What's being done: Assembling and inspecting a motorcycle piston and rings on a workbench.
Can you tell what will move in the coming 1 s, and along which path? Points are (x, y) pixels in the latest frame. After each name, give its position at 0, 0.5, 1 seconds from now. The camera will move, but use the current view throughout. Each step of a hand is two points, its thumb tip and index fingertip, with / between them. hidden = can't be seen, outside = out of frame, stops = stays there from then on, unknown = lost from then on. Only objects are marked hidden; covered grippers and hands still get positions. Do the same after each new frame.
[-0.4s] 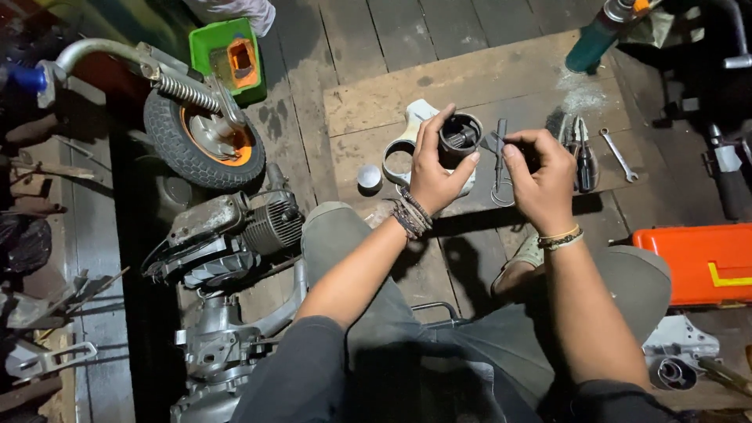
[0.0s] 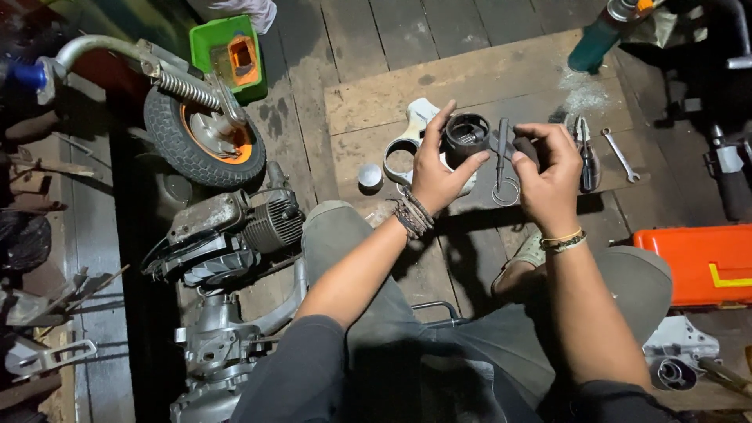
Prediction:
left hand: (485, 154)/(448, 100) (489, 160)/(449, 102) (490, 158)/(466, 121)

